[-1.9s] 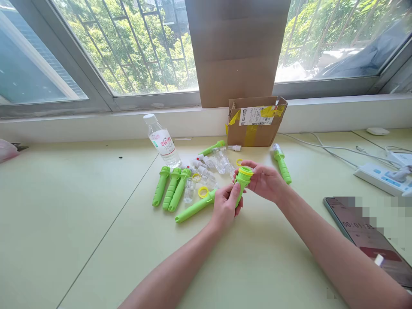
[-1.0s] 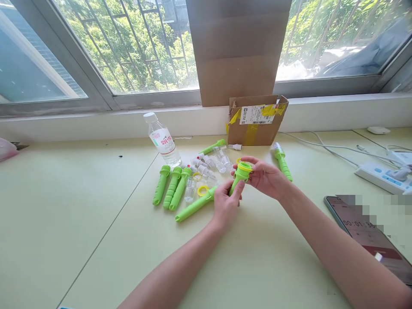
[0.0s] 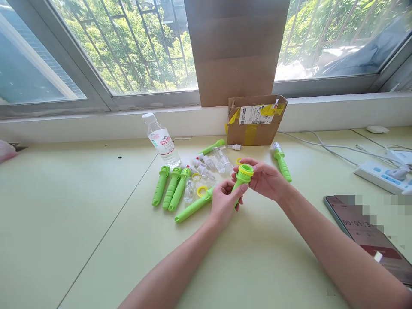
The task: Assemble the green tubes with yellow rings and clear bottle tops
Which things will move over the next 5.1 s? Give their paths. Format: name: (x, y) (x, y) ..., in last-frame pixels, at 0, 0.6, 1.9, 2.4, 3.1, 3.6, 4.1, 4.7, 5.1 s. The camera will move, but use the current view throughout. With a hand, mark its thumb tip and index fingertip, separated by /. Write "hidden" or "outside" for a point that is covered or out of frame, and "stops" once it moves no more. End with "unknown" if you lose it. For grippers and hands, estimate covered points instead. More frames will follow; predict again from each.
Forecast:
yellow ring: (247, 169) (243, 167) (242, 170) (242, 177) (243, 174) (240, 177) (240, 181) (241, 171) (240, 176)
left hand: (247, 185)/(239, 192) (237, 179)/(241, 192) (243, 183)/(244, 195) (247, 189)/(243, 205) (253, 190)/(244, 189) (252, 190)/(239, 202) (254, 193)/(240, 206) (251, 186)/(251, 192) (248, 188)/(237, 200)
right hand: (251, 170)/(242, 163) (248, 169)/(242, 162) (249, 170)/(240, 163) (247, 174)/(238, 167) (247, 170)/(241, 165) (245, 177)/(237, 170) (245, 178)/(235, 173) (248, 171)/(237, 165) (245, 172)/(236, 164)

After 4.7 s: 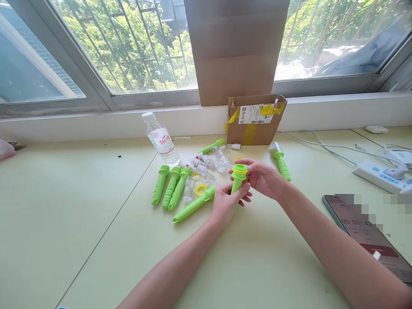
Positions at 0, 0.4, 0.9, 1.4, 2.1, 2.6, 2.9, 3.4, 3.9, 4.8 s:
left hand: (250, 185)/(250, 191) (247, 187)/(236, 199) (248, 190)/(236, 200) (250, 195)/(235, 202) (246, 184)/(236, 186) (244, 184)/(241, 187) (244, 184)/(240, 191) (247, 186)/(238, 197) (250, 190)/(238, 200) (244, 184)/(239, 194)

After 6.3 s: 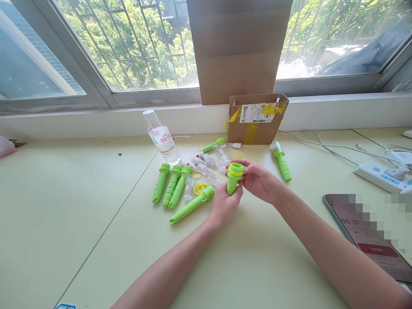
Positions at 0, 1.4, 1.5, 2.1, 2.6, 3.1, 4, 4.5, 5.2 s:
left hand: (241, 188)/(233, 197) (242, 189)/(234, 197) (243, 191)/(235, 198) (241, 184)/(239, 187) (243, 190)/(238, 196) (238, 181)/(234, 185) (243, 189)/(237, 196) (237, 185)/(237, 182) (242, 190)/(235, 198)

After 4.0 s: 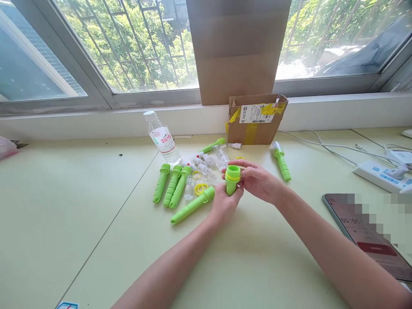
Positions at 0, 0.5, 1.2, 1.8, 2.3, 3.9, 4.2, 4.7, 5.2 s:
left hand: (243, 188)/(237, 196) (237, 184)/(236, 182) (242, 190)/(235, 197) (240, 185)/(237, 187) (243, 189)/(238, 195) unknown
right hand: (240, 175)/(231, 165) (239, 168)/(232, 160) (241, 177)/(230, 167) (240, 168)/(232, 159) (241, 175)/(231, 163) (242, 166)/(235, 158) (241, 169)/(232, 162) stops

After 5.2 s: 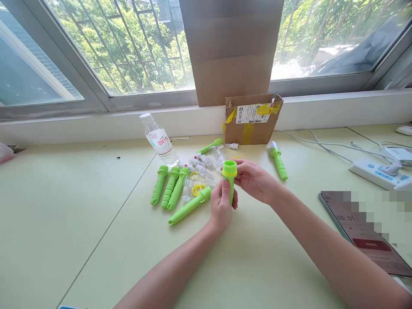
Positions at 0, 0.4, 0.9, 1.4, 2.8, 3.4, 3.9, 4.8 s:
white spray top with clear cap: (233, 146) (233, 146) (233, 146) (233, 146) (233, 146) (230, 146) (239, 150) (241, 152)
left hand: (227, 180)/(235, 195) (221, 178)/(237, 193) (218, 176)/(236, 192) (220, 177)/(236, 193) (222, 177)/(236, 193) stops
right hand: (236, 168)/(230, 163) (234, 169)/(229, 165) (241, 158)/(235, 162) (245, 155)/(241, 160) (231, 157)/(229, 153) (230, 155)/(229, 152) (239, 155)/(236, 152) (236, 151)/(236, 142)

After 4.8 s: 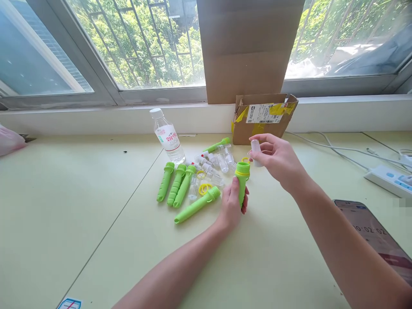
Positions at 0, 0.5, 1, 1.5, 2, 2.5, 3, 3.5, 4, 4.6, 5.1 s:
yellow ring: (243, 173) (244, 173) (246, 174) (246, 174) (247, 176) (245, 176) (248, 178) (249, 177) (250, 177) (248, 177) (244, 174)
white spray top with clear cap: (256, 152) (251, 152) (251, 152) (251, 157) (252, 158) (250, 159) (254, 160) (255, 161) (256, 161) (256, 158) (248, 156)
left hand: (235, 177)/(248, 195) (237, 177)/(250, 194) (239, 178)/(251, 196) (238, 178)/(251, 197) (238, 180)/(252, 198) (236, 179)/(250, 198) (240, 182)/(252, 200) (241, 182)/(251, 198) (242, 183)/(251, 200) (250, 187)/(250, 198) (250, 187)/(248, 195)
right hand: (249, 151)/(249, 142) (245, 148)/(249, 139) (245, 152)/(249, 143) (244, 160)/(243, 150) (247, 160)/(246, 155) (246, 159)/(240, 148) (246, 160)/(242, 152) (252, 160)/(244, 149) (248, 162)/(247, 158) (247, 159)/(247, 149) (253, 146)/(248, 154)

